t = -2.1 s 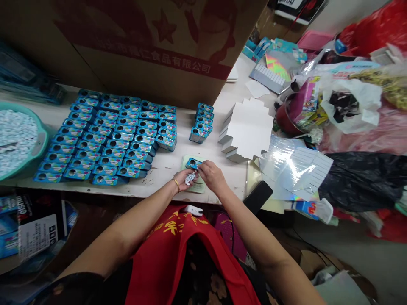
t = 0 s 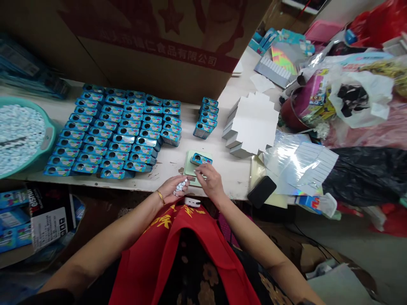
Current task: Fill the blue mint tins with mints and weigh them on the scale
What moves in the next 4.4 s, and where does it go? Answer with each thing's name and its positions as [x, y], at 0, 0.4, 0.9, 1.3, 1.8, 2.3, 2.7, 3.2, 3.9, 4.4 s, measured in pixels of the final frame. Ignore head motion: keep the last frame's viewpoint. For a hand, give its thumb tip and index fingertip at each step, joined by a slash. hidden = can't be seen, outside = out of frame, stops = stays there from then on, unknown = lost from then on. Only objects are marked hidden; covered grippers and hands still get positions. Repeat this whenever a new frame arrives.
blue mint tin: [202, 160] [202, 160] [205, 164] [203, 164] [192, 159] [201, 162] [202, 163] stops
handful of white mints: [181, 187] [175, 187] [87, 160] hidden hidden hidden [179, 168] [160, 185] [135, 196] [124, 199]
left hand: [187, 178]/[190, 178] [179, 178]/[182, 177] [76, 151]/[78, 149] outside [175, 155]/[183, 155] [184, 158]/[190, 158] [178, 160]/[184, 160] [163, 180]/[165, 175] [138, 191]/[141, 187] [126, 194]/[129, 187]
right hand: [197, 172]/[193, 170] [195, 171]/[191, 167] [204, 169]/[208, 160] [201, 168]/[206, 161] [192, 172]/[184, 163] [199, 174]/[191, 167] [207, 168]/[207, 160] [213, 174]/[213, 165] [169, 201]/[166, 200] [169, 160]/[169, 152]

